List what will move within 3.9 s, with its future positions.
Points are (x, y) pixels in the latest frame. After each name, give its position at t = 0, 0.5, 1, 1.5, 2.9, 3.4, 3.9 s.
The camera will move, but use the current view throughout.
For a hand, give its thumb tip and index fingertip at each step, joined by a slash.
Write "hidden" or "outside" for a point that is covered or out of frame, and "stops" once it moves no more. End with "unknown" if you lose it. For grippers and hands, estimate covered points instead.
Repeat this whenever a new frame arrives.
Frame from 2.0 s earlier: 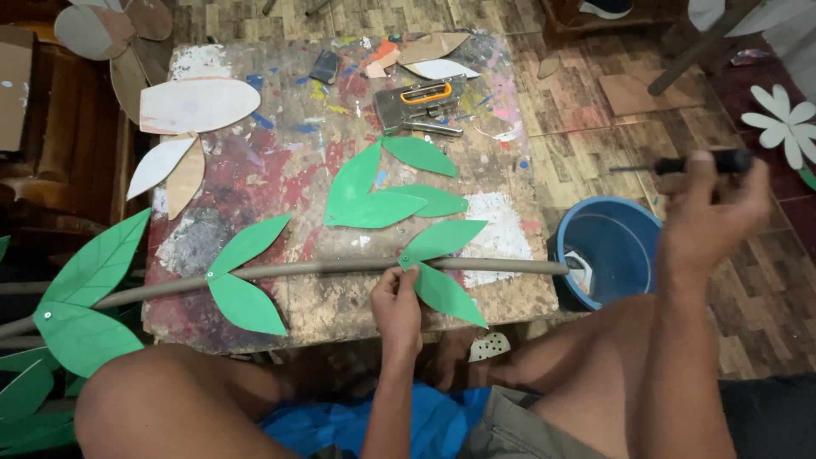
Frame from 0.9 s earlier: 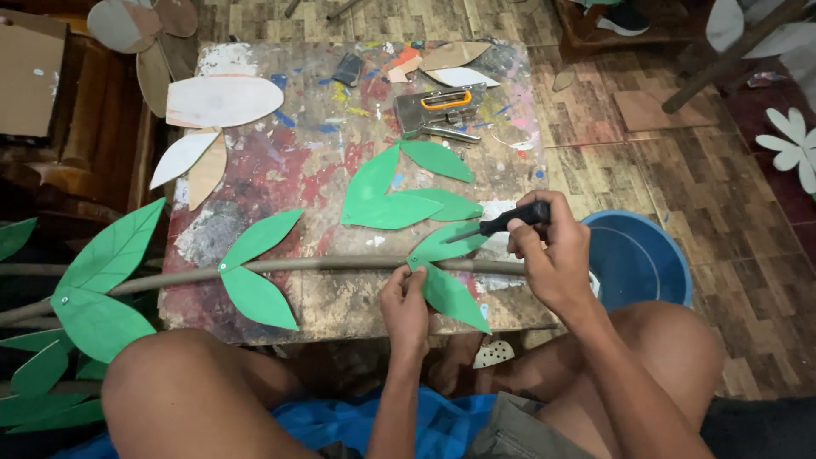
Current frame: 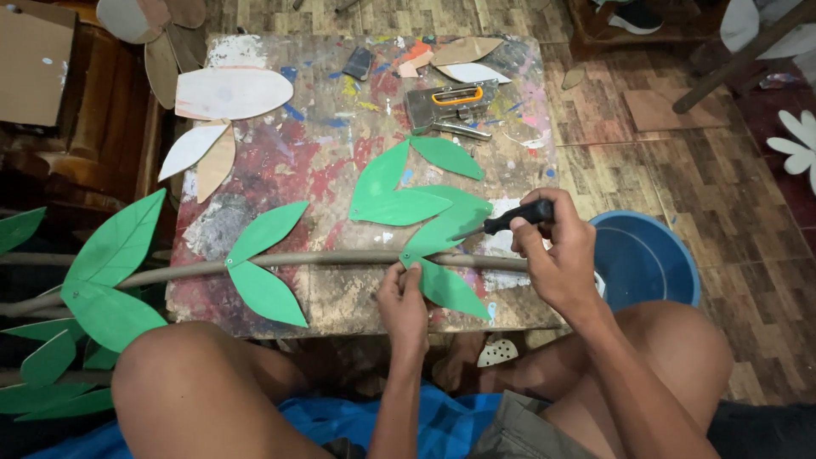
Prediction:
black-handled screwdriver: (505, 221) (545, 199) (519, 211) (480, 218) (437, 230) (432, 234) (396, 228)
right hand: (520, 217)/(522, 204) (557, 193)/(567, 187) (530, 202)/(542, 192) (487, 216)/(493, 202) (447, 227)/(450, 215) (434, 234)/(443, 218) (406, 230)/(395, 205)

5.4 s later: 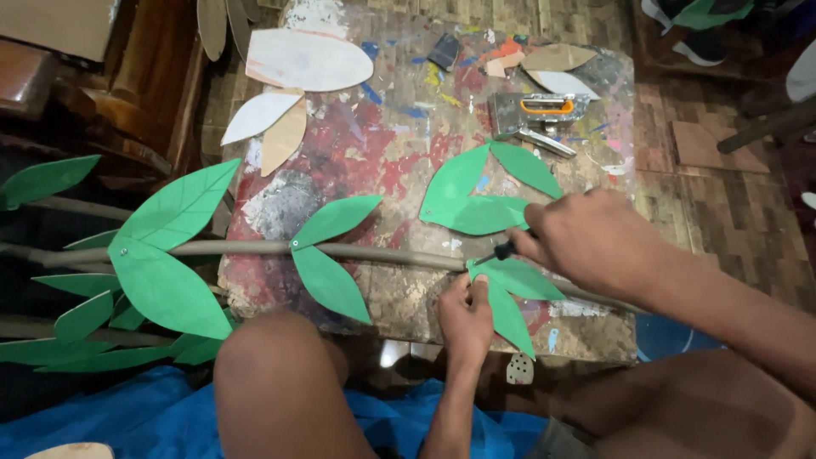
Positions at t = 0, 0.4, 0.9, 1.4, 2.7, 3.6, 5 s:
right hand: (513, 237)/(557, 239) (554, 257)/(520, 240) (549, 274)/(531, 253) (521, 270)/(508, 254) (507, 260)/(518, 266) (520, 257)/(512, 266) (486, 242)/(504, 264)

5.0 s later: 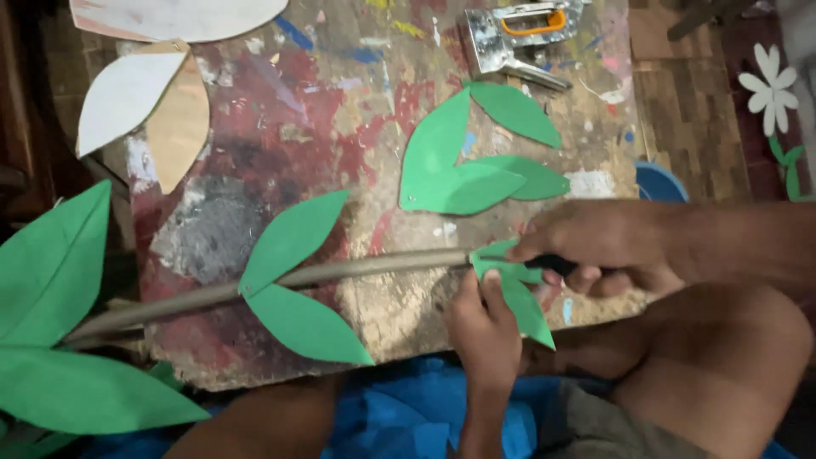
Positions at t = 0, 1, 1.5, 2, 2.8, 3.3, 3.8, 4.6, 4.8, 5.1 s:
black-handled screwdriver: (538, 261) (529, 257) (562, 275) (543, 260) (552, 278) (553, 273) (559, 280) (547, 269) (554, 291) (558, 300)
pair of green cutout leaves: (514, 288) (514, 286) (505, 273) (498, 268) (498, 273) (508, 277) (506, 273) (497, 266) (495, 272) (503, 276)
left hand: (490, 270)/(498, 284) (487, 274)/(488, 280) (478, 269)/(470, 257) (472, 268)/(465, 255) (474, 271)/(474, 264) (482, 275)/(475, 262) (483, 271)/(478, 263) (471, 268)/(468, 257) (469, 264)/(473, 267) (475, 271)/(472, 263)
right hand: (506, 250)/(537, 279) (506, 257)/(521, 235) (593, 269)/(590, 264) (551, 247)/(566, 237) (560, 287)/(567, 260) (566, 281)/(593, 256) (584, 288)/(582, 252) (553, 262)/(596, 268) (554, 290)/(566, 264) (562, 303)/(573, 276)

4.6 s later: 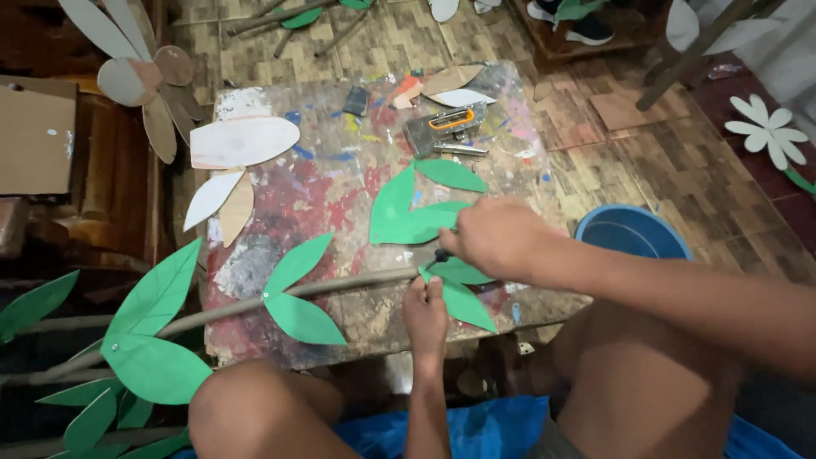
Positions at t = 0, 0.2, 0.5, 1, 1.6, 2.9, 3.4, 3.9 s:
black-handled screwdriver: (442, 252) (432, 255) (428, 256) (437, 250) (436, 253) (471, 264) (465, 268) (464, 260)
long brown stem with green leaves: (293, 292) (293, 296) (292, 296) (293, 294) (289, 297) (301, 280) (310, 275) (309, 272)
pair of green cutout leaves: (456, 286) (456, 290) (458, 290) (461, 289) (453, 288) (436, 190) (437, 187) (431, 185)
left hand: (434, 287)/(434, 282) (433, 285)/(439, 289) (433, 286)/(435, 284) (436, 284)/(437, 280) (410, 295)/(405, 291) (387, 228)/(381, 179) (389, 224)/(384, 182) (387, 219)/(386, 174)
right hand: (437, 243)/(483, 252) (430, 253)/(435, 238) (431, 258)/(433, 240) (440, 235)/(464, 237) (451, 255)/(441, 239) (473, 286)/(487, 257) (469, 291)/(476, 262) (487, 267)/(478, 255)

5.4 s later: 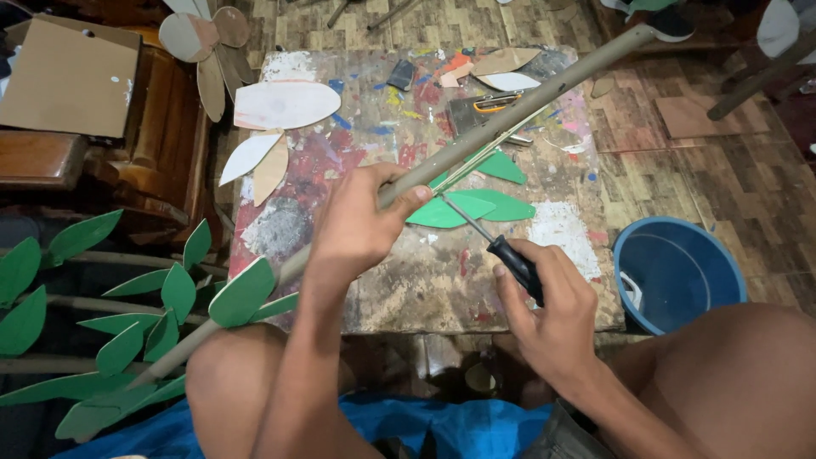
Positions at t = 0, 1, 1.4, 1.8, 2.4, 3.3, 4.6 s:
black-handled screwdriver: (500, 247) (493, 249) (477, 254) stops
pair of green cutout leaves: (469, 162) (470, 159) (462, 161) (420, 210) (426, 222) (416, 230) (420, 231)
left hand: (428, 192)/(416, 196) (424, 184)/(409, 200) (415, 187)/(396, 161) (410, 188)/(405, 165) (413, 234)/(428, 196) (417, 233)/(448, 196) (421, 239)/(426, 201)
right hand: (503, 268)/(507, 248) (494, 274)/(500, 249) (473, 273)/(489, 246) (482, 261)/(475, 266) (481, 267)/(486, 244) (478, 273)/(480, 251) (476, 273)/(483, 249)

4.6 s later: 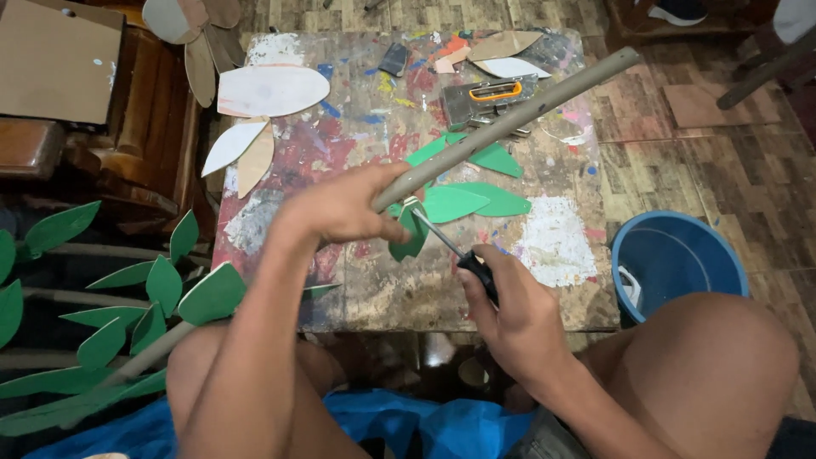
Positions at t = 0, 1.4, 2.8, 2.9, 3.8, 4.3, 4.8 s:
black-handled screwdriver: (468, 260) (459, 265) (450, 264) (442, 261) (451, 269) (452, 269) (464, 265)
pair of green cutout leaves: (407, 232) (405, 203) (395, 207) (393, 202) (397, 208) (393, 210) (410, 197)
left hand: (407, 241)/(414, 200) (409, 211)/(391, 185) (394, 217)/(377, 184) (399, 218)/(378, 190) (404, 225)/(384, 190) (409, 226)/(387, 184) (416, 218)/(394, 187)
right hand: (464, 280)/(473, 254) (467, 256)/(443, 273) (437, 269)/(446, 274) (439, 260)/(431, 281) (431, 272)/(435, 261) (450, 268)/(457, 274) (467, 243)/(468, 279)

